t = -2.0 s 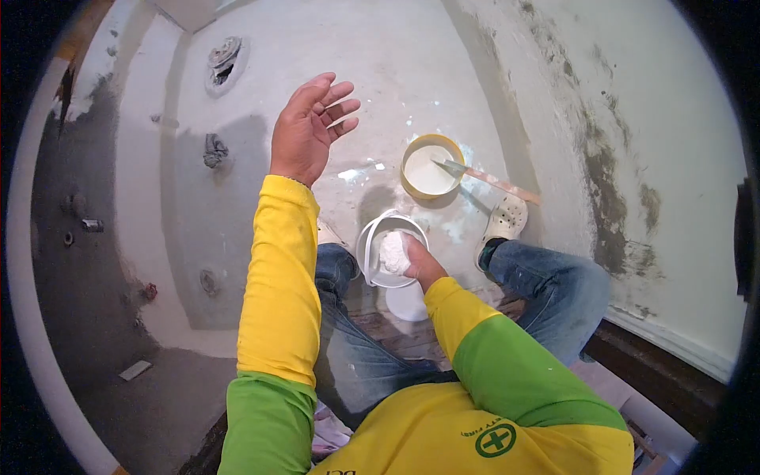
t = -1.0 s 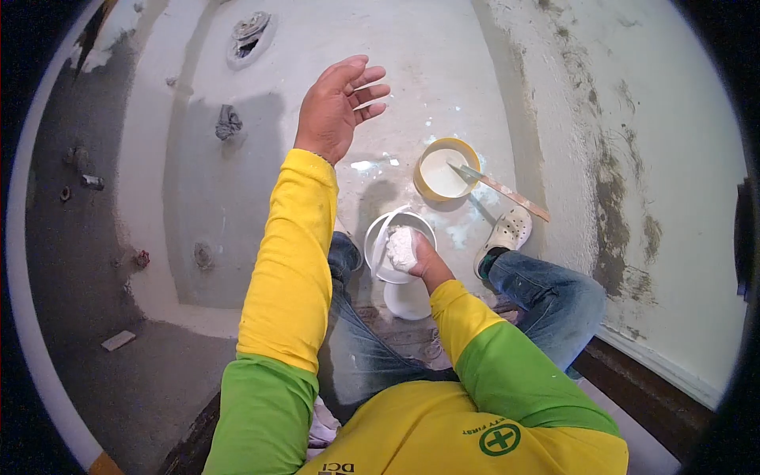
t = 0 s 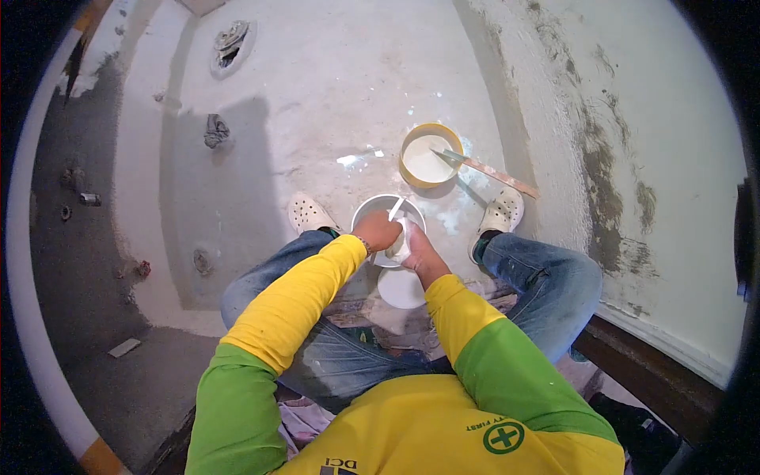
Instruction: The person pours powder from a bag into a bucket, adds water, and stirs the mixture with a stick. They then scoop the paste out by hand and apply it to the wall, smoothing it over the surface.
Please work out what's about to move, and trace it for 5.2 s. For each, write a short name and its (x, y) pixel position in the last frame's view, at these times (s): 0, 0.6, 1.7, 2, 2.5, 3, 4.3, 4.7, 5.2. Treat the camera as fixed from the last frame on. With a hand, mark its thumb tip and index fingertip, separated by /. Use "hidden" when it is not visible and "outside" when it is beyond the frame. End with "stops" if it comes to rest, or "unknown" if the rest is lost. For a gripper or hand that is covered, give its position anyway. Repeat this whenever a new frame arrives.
white plastic bucket: (387, 229) (364, 219) (375, 205) (369, 209) (361, 229) stops
wooden stirring stick: (486, 170) (486, 170) (486, 170) (486, 170) (486, 170) (486, 170) (486, 170) (486, 170) (394, 167)
left hand: (398, 228)/(389, 228) (357, 188)/(354, 182) (374, 166)/(372, 168) (365, 171)/(365, 174) (356, 197)/(356, 191) (363, 121)/(357, 105) (373, 102)/(357, 88) (371, 89)/(355, 78) (339, 100)/(327, 85)
right hand: (396, 216)/(384, 218) (378, 188)/(365, 188) (391, 178)/(378, 177) (393, 178)/(383, 182) (380, 195)/(369, 199) (405, 180)/(397, 186) (423, 149)/(432, 139) (474, 181)/(472, 182) (426, 151)/(428, 130)

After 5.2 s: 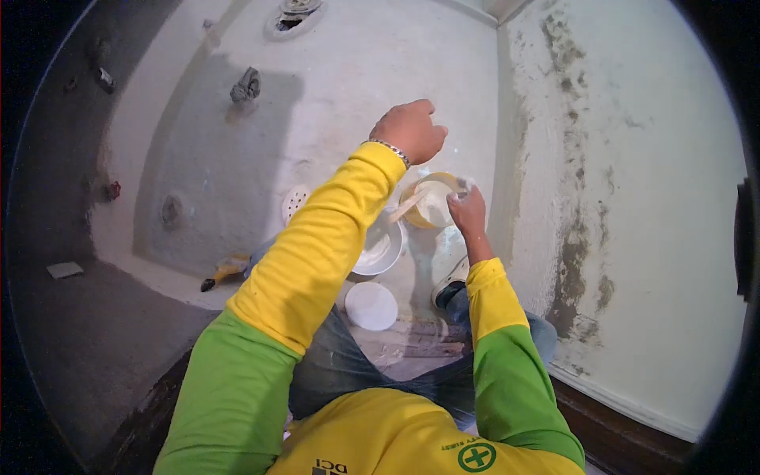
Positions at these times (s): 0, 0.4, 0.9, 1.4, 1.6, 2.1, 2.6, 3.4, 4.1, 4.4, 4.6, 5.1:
white plastic bucket: (379, 246) (379, 246) (380, 247) (376, 230) (374, 229) (381, 243) stops
wooden stirring stick: (416, 199) (395, 234) (509, 212) (535, 217) (542, 216) (535, 214) (484, 218) (467, 204) (467, 202) (465, 201) (462, 190) (467, 195)
left hand: (438, 131)/(425, 111) (429, 123)/(412, 107) (367, 244)/(347, 238) (341, 188)/(335, 197) (339, 189)/(335, 200) (355, 213)/(344, 214) (436, 160)/(422, 155) (432, 104)/(424, 110) (433, 102)/(427, 108) stops
right hand: (449, 197)/(457, 181) (416, 225)/(414, 205) (503, 205)/(504, 201) (519, 218)/(519, 214) (525, 219)/(523, 213) (517, 216)/(516, 210) (476, 216)/(479, 207) (463, 203)/(461, 200) (459, 202)/(460, 199) (458, 199)/(457, 196) (457, 194)/(457, 190) (464, 194)/(463, 191)

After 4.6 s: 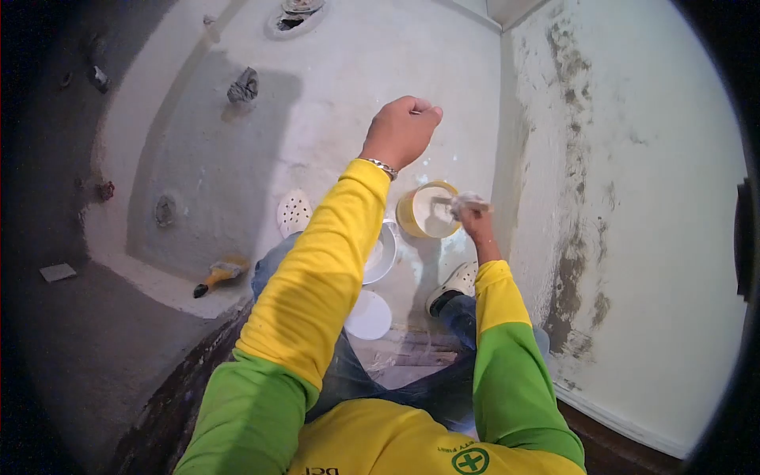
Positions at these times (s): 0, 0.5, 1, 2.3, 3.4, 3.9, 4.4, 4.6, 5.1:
wooden stirring stick: (461, 203) (466, 208) (454, 211) (483, 207) (467, 215) (463, 204) (462, 212) (462, 202) (453, 213)
left hand: (436, 111)/(430, 114) (437, 112)/(430, 116) (440, 114)/(434, 121) (437, 112)/(431, 118) (467, 146)/(458, 146) (504, 235)/(501, 229) (511, 241)/(503, 227) (516, 250)/(508, 239) (518, 249)/(513, 237)
right hand: (456, 206)/(456, 202) (462, 206)/(462, 203) (456, 210)/(455, 206) (482, 206)/(482, 204) (460, 212)/(458, 214) (471, 208)/(471, 209) (459, 215)/(461, 211) (454, 199)/(453, 200) (450, 210)/(450, 210)

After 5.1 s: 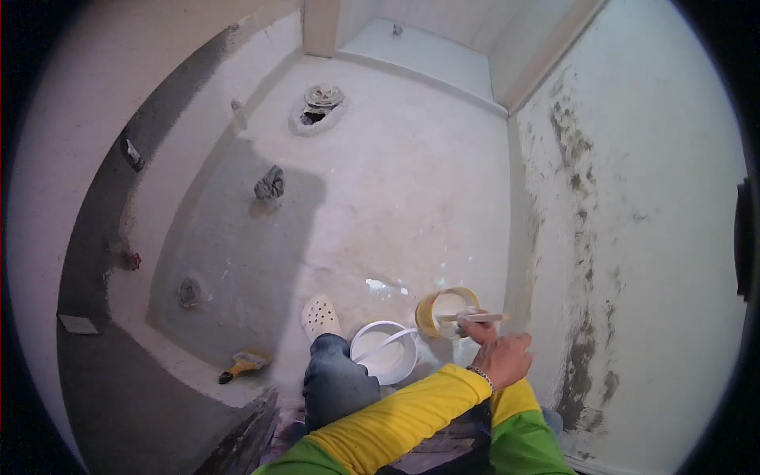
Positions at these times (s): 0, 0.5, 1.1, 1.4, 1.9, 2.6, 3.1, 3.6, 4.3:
wooden stirring stick: (470, 318) (484, 304) (482, 312) (472, 320) (479, 306) (478, 307) (484, 312) (479, 313) (512, 323)
right hand: (467, 315)/(467, 315) (471, 307)/(473, 307) (468, 312)/(468, 313) (465, 326)/(466, 316) (469, 310)/(469, 310) (469, 310)/(470, 308) (469, 314)/(468, 313) (474, 312)/(472, 310) (529, 324)/(523, 321)

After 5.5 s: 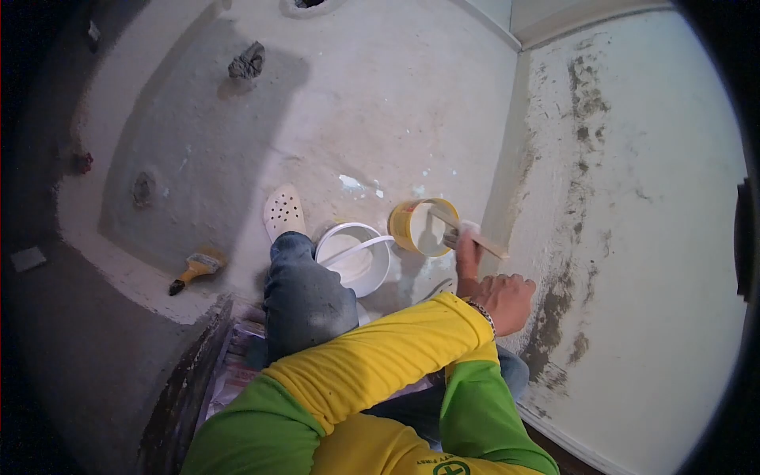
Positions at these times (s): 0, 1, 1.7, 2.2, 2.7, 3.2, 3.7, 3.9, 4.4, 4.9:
wooden stirring stick: (468, 233) (523, 254) (499, 243) (474, 245) (467, 237) (476, 239) (468, 240) (481, 242) (467, 236) (484, 239)
left hand: (524, 304)/(520, 295) (471, 246)/(465, 216) (495, 252)/(495, 237) (479, 245)/(479, 243) (473, 235)/(473, 233) (475, 242)/(475, 242) (471, 242)/(473, 243) (481, 245)/(484, 245) (472, 233)/(474, 233) (480, 244)/(482, 246)
right hand: (468, 228)/(464, 226) (560, 258)/(558, 253) (617, 292)/(611, 283) (619, 301)/(612, 290) (621, 297)/(614, 288) stops

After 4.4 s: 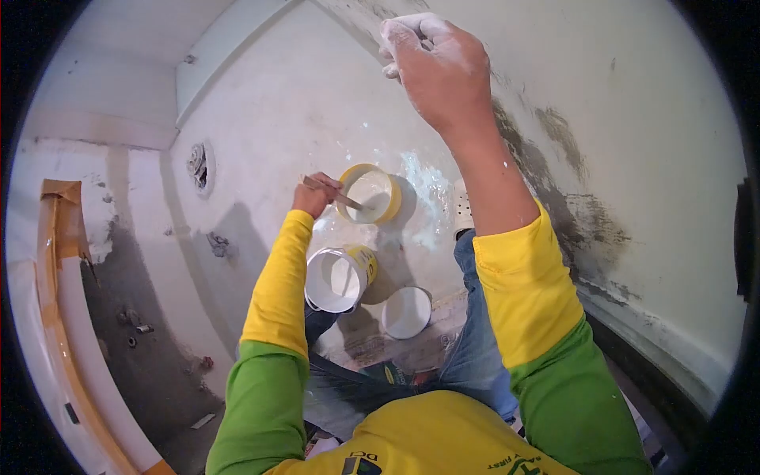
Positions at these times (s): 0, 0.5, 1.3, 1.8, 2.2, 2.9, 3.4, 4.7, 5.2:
wooden stirring stick: (336, 196) (346, 181) (344, 200) (333, 182) (330, 188) (342, 195) (329, 197) (359, 197) (333, 190)
left hand: (338, 188)/(342, 185) (350, 186)/(354, 185) (343, 196)/(346, 194) (344, 183)/(344, 180) (335, 189)/(336, 186) (344, 192)/(346, 188) (336, 194)/(336, 190) (360, 197)/(363, 194) (339, 184)/(341, 179)

